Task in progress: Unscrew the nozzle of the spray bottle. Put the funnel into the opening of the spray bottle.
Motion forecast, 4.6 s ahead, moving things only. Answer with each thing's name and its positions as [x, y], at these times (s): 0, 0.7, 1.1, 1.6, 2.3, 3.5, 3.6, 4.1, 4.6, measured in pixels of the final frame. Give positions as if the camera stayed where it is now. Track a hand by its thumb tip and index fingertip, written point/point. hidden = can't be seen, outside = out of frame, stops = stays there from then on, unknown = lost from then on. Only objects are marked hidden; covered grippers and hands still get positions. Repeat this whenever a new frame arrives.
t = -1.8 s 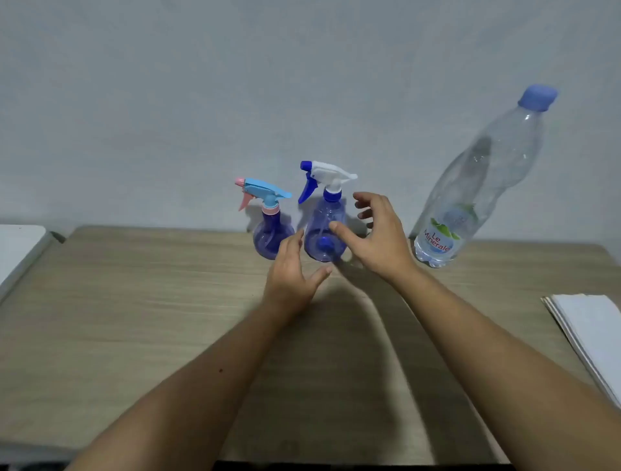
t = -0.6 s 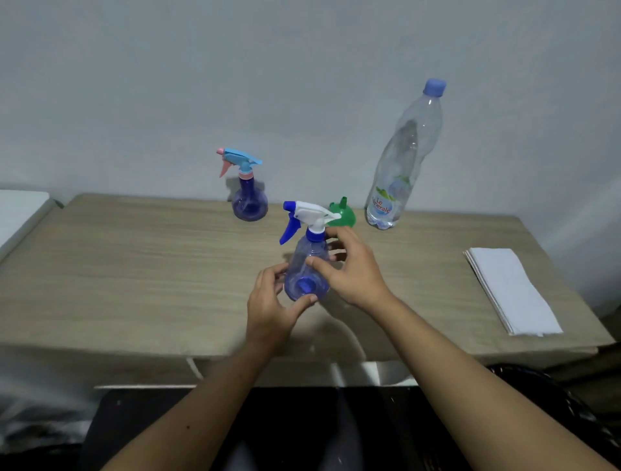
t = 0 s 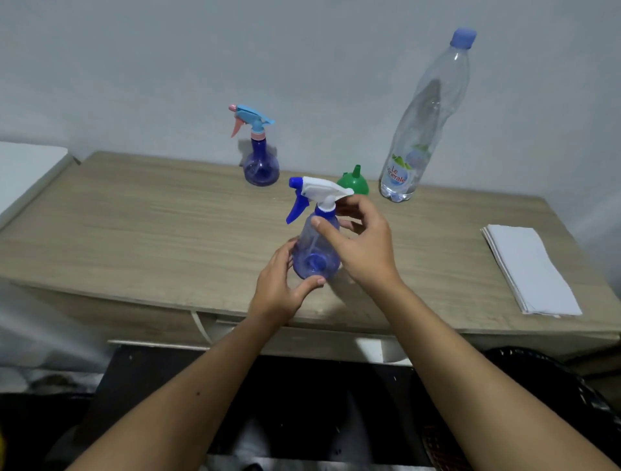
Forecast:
white and blue spray nozzle: [321, 192] [330, 197] [331, 198] [331, 198] [342, 148] [379, 234] [376, 246] [369, 259] [370, 258]
right hand: [314, 220]/[333, 202] [326, 219]/[330, 203] [331, 222]/[330, 197] [323, 221]/[331, 196] [334, 176]/[351, 159] [379, 247]/[393, 246] [378, 254]/[391, 256] [370, 266]/[381, 271] [368, 267]/[383, 269]

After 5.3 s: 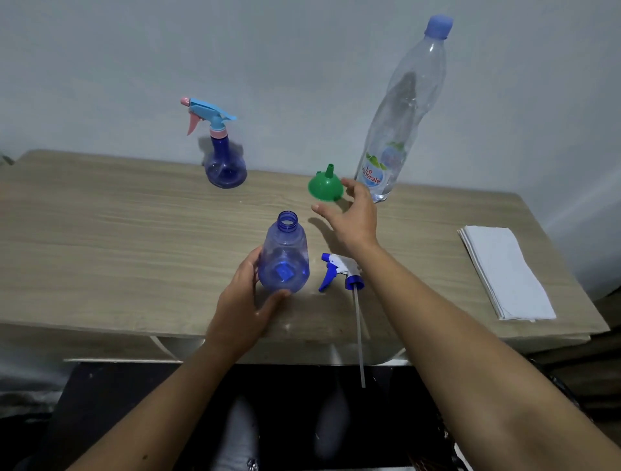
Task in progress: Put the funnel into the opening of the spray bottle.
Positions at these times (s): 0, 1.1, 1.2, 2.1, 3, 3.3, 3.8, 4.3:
green funnel: [326, 185] [322, 184] [324, 180] [331, 204] [296, 190] [291, 195] stops
right hand: [314, 205]/[343, 183] [313, 194]/[335, 177] [314, 190]/[335, 173] [315, 216]/[337, 176] [268, 213]/[283, 169] [259, 219]/[273, 175] [258, 220]/[276, 169] [260, 218]/[279, 167]

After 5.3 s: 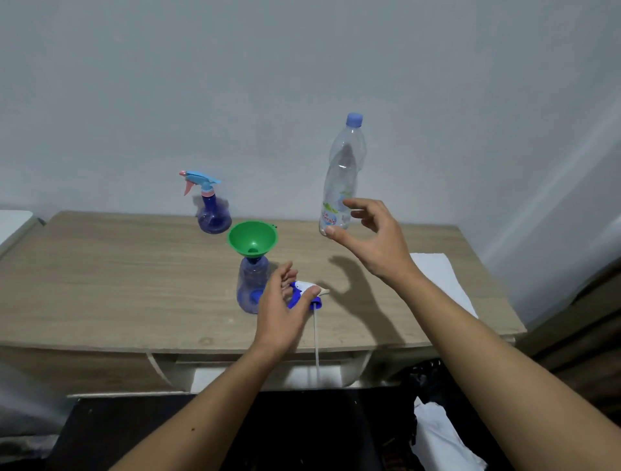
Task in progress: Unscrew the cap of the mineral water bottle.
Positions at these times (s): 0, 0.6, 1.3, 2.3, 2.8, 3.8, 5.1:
large clear mineral water bottle: [343, 178] [343, 178] [352, 183] [386, 266] [375, 268] [381, 267] [383, 267]
light blue bottle cap: [354, 119] [354, 119] [361, 126] [409, 202] [409, 203] [415, 201] [418, 196]
left hand: [316, 290]/[291, 265] [354, 233]/[319, 214] [356, 227]/[336, 210] [389, 320]/[356, 287] [382, 320]/[354, 287] stops
right hand: [326, 231]/[342, 205] [345, 187]/[370, 161] [345, 177]/[367, 153] [381, 271]/[413, 227] [391, 209]/[410, 191] [410, 204]/[406, 195] [412, 199]/[411, 180]

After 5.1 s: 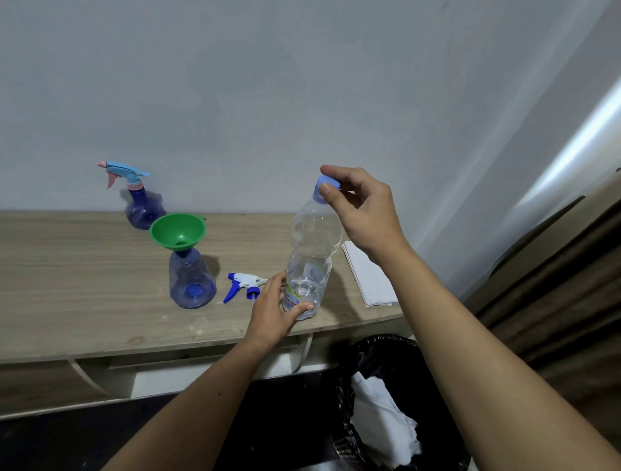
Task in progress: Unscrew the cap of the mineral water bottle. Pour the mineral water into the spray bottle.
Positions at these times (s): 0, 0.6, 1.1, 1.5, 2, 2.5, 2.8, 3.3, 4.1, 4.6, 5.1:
large clear mineral water bottle: [313, 254] [310, 247] [307, 242] [309, 242] [311, 245] [310, 247] [302, 244] [292, 244] [265, 259] [268, 262] [279, 254]
light blue bottle cap: [328, 185] [364, 262] [341, 307] [342, 307] hidden hidden hidden hidden hidden hidden [309, 315]
left hand: [314, 306]/[291, 274] [314, 307]/[293, 279] [311, 307]/[291, 277] [313, 306]/[292, 276] [316, 308]/[291, 267] [224, 309]/[195, 288] [203, 276]/[164, 246] [201, 279]/[180, 255] stops
right hand: [326, 188]/[325, 170] [356, 269]/[361, 254] [336, 314]/[344, 301] [336, 313]/[345, 298] [315, 283]/[335, 247] [282, 269]/[317, 245] [274, 261]/[307, 243] [267, 258]/[300, 234] [246, 260]/[269, 225] [244, 259]/[258, 215] [246, 259]/[255, 214]

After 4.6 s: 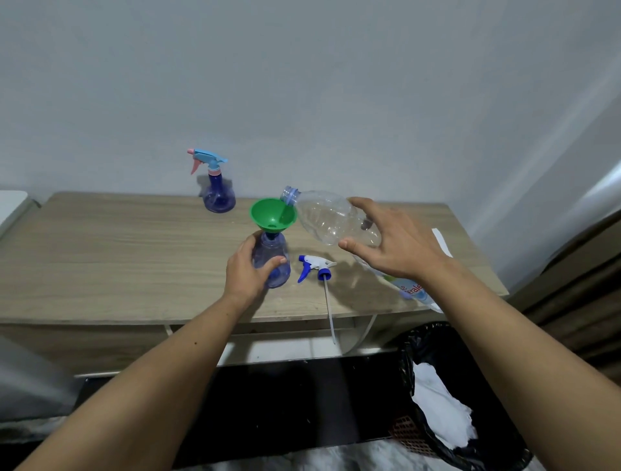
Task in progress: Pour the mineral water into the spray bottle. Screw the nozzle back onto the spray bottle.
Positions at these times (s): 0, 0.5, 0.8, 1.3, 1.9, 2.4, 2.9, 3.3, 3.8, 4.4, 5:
large clear mineral water bottle: [362, 243] [372, 235] [373, 230] [374, 229] [372, 235] [348, 238] [358, 213] [373, 213] [383, 216] stops
right hand: [343, 239]/[352, 198] [344, 239]/[349, 197] [346, 237]/[349, 195] [345, 240]/[348, 195] [344, 245]/[350, 199] [333, 240]/[355, 199] [346, 220]/[382, 192] [360, 222]/[396, 197] [368, 229]/[407, 204] [371, 206]/[414, 189] [284, 238]/[284, 227]

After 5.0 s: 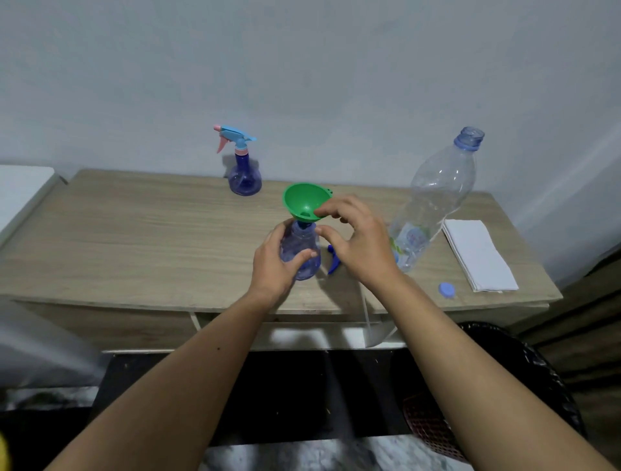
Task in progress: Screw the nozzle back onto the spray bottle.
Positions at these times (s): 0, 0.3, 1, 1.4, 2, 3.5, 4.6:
white and blue spray nozzle: [334, 256] [334, 256] [334, 256] [334, 256] [334, 256] [346, 207] [321, 93]
green funnel: [307, 202] [310, 195] [333, 206] [333, 215] [335, 228] stops
right hand: [320, 227]/[320, 214] [323, 211]/[324, 208] [343, 215]/[345, 213] [336, 228]/[339, 226] [337, 245]/[344, 237] [356, 226]/[361, 211] [329, 139]/[327, 120]

